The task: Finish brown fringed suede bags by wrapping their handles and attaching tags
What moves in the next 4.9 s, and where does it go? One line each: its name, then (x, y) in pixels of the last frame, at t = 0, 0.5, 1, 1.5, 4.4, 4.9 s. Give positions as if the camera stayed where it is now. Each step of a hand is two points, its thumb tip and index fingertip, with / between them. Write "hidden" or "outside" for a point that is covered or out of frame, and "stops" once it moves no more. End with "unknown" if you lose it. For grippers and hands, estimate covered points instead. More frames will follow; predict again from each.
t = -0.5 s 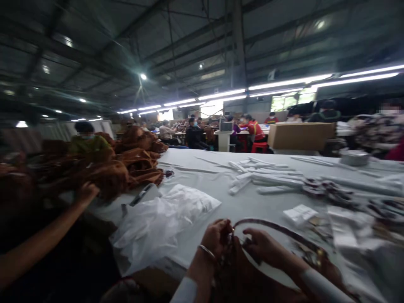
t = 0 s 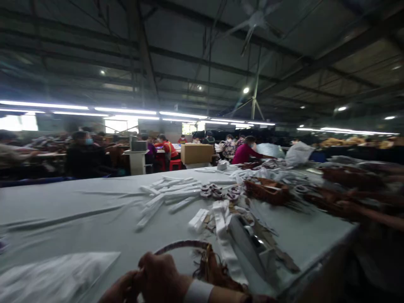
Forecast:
brown fringed suede bag: (205, 276) outside outside outside hidden hidden
coiled strap in white wrap: (235, 196) (235, 196) (235, 196) (235, 196) (235, 196) (225, 192)
left hand: (144, 288)/(145, 281) outside (150, 257)/(152, 244) (158, 249)/(150, 261) unknown
right hand: (140, 279)/(140, 270) (181, 276)/(180, 284) (183, 248)/(182, 251) (192, 231)/(191, 229) (210, 193)/(205, 188) unknown

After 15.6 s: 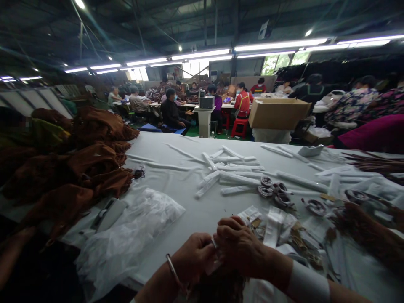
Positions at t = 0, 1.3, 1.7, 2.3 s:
right hand: (217, 255)/(216, 247) (306, 291)/(313, 286) (316, 270)/(310, 273) (310, 298)/outside

